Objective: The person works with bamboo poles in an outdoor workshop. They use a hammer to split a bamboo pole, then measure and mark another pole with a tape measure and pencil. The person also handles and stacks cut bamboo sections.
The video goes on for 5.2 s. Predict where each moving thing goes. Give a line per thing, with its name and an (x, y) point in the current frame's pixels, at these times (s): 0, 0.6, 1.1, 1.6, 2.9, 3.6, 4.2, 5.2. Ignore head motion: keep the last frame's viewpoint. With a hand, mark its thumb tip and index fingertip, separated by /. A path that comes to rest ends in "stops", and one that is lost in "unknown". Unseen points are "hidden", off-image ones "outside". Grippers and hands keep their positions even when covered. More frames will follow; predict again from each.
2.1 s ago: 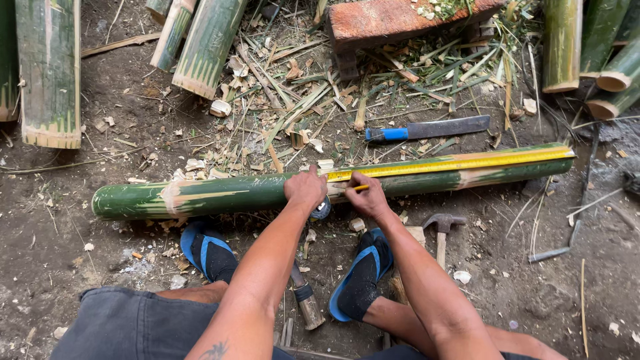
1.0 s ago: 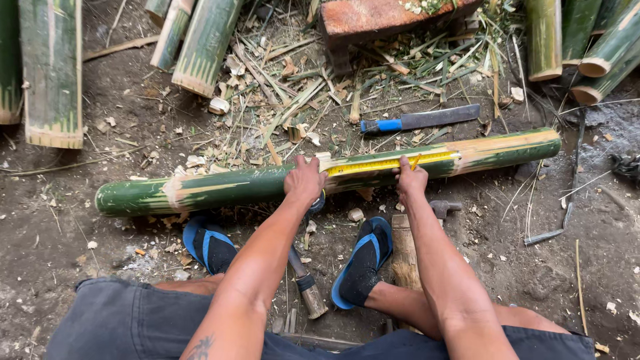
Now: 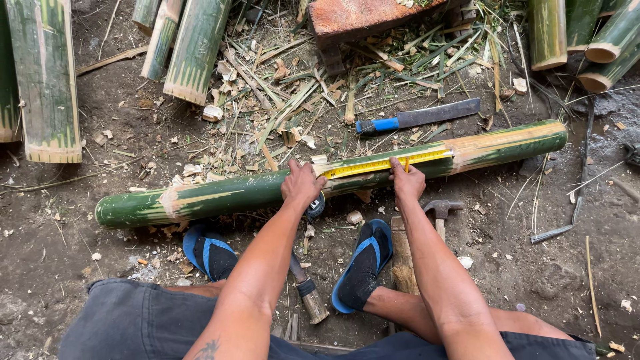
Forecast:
yellow and black tape measure: (315, 205) (312, 206) (311, 204) (311, 205) (303, 205) (194, 223) stops
yellow pencil: (407, 165) (458, 168) (461, 142) (460, 141) (342, 174) (348, 173) (231, 197) (232, 190)
left hand: (324, 180)/(309, 175) (324, 182)/(309, 176) (323, 181)/(307, 177) (323, 181)/(307, 177) (312, 184)/(299, 172) (202, 199)/(187, 196) stops
right hand: (391, 158)/(393, 171) (468, 155)/(441, 163) (447, 145)/(454, 144) (445, 150)/(452, 152) (335, 174)/(344, 169) (341, 175)/(348, 170) (222, 199)/(221, 195) (223, 191)/(228, 189)

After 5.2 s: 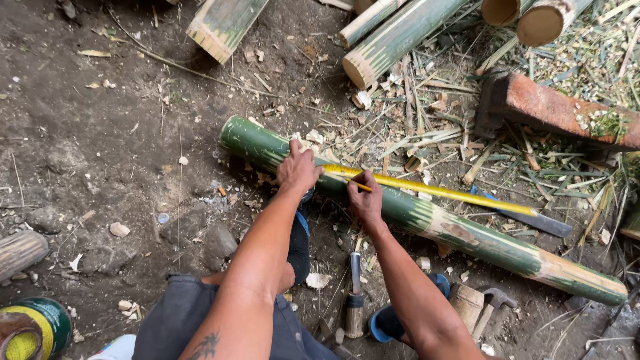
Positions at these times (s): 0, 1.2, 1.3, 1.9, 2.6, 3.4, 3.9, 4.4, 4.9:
yellow and black tape measure: (307, 193) (333, 237) (331, 240) (314, 289) hidden hidden hidden hidden hidden
yellow pencil: (361, 185) (447, 224) (449, 228) (454, 210) (460, 190) outside outside outside hidden
left hand: (322, 172)/(308, 161) (348, 215)/(343, 212) (350, 217)/(344, 211) (351, 264)/(350, 255) (458, 180)/(447, 186) outside outside outside outside
right hand: (353, 181)/(356, 181) (435, 219)/(436, 219) (437, 224)/(438, 222) (392, 256)/(393, 252) (483, 202)/(475, 196) outside outside outside outside

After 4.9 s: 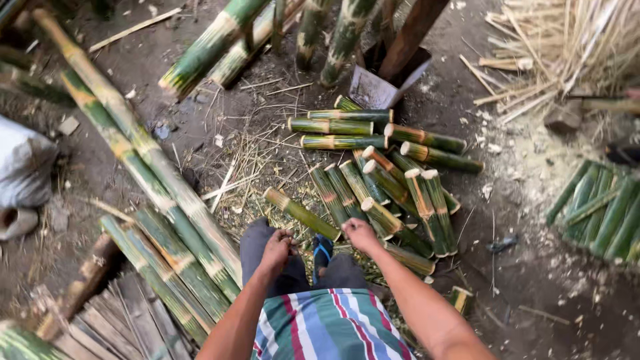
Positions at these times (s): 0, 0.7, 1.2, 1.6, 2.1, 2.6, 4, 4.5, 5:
yellow pencil: hidden hidden hidden hidden hidden hidden (303, 128) (307, 135) (312, 139)
short light green bamboo section: (330, 126) (330, 126) (330, 126) (333, 118) (317, 102) stops
left hand: (289, 236)/(293, 232) (273, 153)/(273, 157) (303, 140)/(303, 138) (322, 127)/(325, 118) (327, 126)/(329, 115) (318, 129)/(324, 109) (323, 123)/(326, 132) (327, 128)/(331, 135) (331, 129)/(336, 138)
right hand: (342, 227)/(344, 231) (304, 173)/(301, 174) (319, 155)/(321, 157) (326, 138)/(334, 146) (323, 149)/(332, 155) (322, 163)/(334, 167) (340, 160)/(332, 142) (339, 156)/(332, 148) (333, 158)/(334, 155)

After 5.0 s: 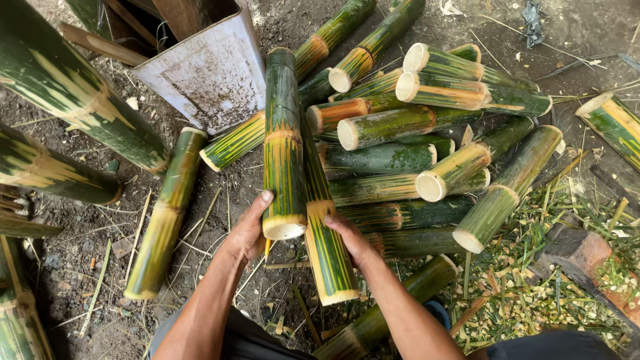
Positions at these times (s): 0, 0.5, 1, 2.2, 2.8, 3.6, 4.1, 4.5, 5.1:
yellow pencil: (267, 247) (258, 251) (261, 248) (253, 257) (262, 244) (261, 244) (266, 245) (265, 257) outside
short dark green bamboo section with orange stripes: (283, 142) (279, 135) (280, 136) (270, 157) (277, 152) (274, 153) (279, 158) (284, 160) outside
short green bamboo section with yellow stripes: (322, 208) (320, 188) (318, 187) (210, 222) stops
short bamboo section with reddish-orange band: (358, 110) (358, 110) (358, 110) (383, 120) (412, 151) (391, 155) (336, 171) (344, 178) outside
short olive-green bamboo section: (398, 125) (398, 125) (398, 125) (431, 141) (460, 168) stops
short green bamboo section with pale streaked end: (474, 160) (474, 160) (474, 160) (473, 159) (503, 175) stops
left hand: (268, 196)/(284, 194) (265, 205)/(274, 204) (266, 201)/(273, 201) (270, 203)/(272, 207) (278, 194)/(281, 198) (275, 191)/(280, 194) (282, 195)/(280, 201) (282, 206)/(290, 214) outside
right hand: (326, 217)/(314, 210) (324, 221)/(325, 195) (311, 233)/(333, 201) (385, 142)/(372, 139) (421, 198)/(423, 189) (429, 197)/(404, 174) (383, 189)/(354, 182) (388, 233)/(339, 216) outside

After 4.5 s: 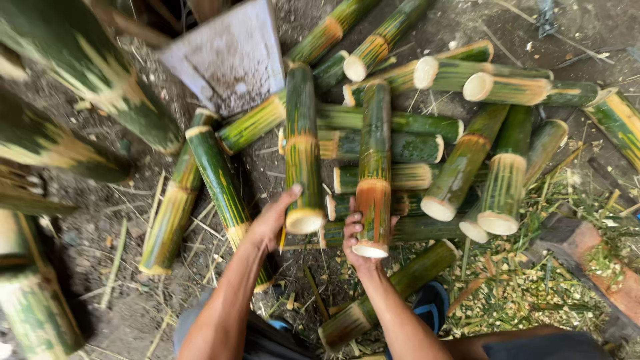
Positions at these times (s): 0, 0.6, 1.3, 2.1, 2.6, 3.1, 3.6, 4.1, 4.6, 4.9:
yellow pencil: (282, 239) outside hidden hidden hidden hidden outside outside outside outside
short dark green bamboo section with orange stripes: (303, 147) (360, 340) outside outside outside outside outside outside outside outside
short bamboo section with reddish-orange band: (374, 170) (485, 322) outside hidden outside outside outside outside outside outside
left hand: (299, 192)/(304, 198) outside outside outside outside outside outside outside outside outside
right hand: (399, 218)/(353, 201) outside outside outside outside outside outside outside outside outside

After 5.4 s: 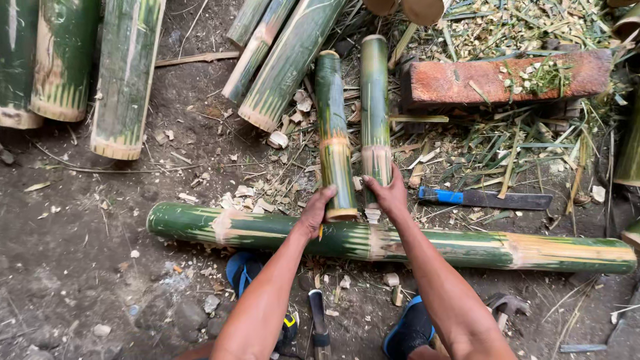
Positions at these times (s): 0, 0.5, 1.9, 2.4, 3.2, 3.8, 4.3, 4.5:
yellow pencil: (321, 231) (307, 243) hidden hidden hidden (389, 267) hidden hidden
long green bamboo pole: (385, 243) (375, 244) (450, 231) stops
short dark green bamboo section with orange stripes: (335, 137) (327, 144) (375, 271) (375, 343) (346, 274) outside outside outside
left hand: (333, 188)/(337, 181) (317, 194)/(326, 198) (401, 288)/(360, 245) outside/(365, 303) (368, 315)/(331, 273) outside/(286, 359) outside/(298, 349) outside/(303, 345)
right hand: (365, 179)/(390, 163) (335, 270)/(323, 227) (366, 283)/(374, 243) outside/(381, 322) (318, 294)/(315, 276) (377, 264)/(378, 258) (339, 253)/(347, 229) (339, 247)/(353, 224)

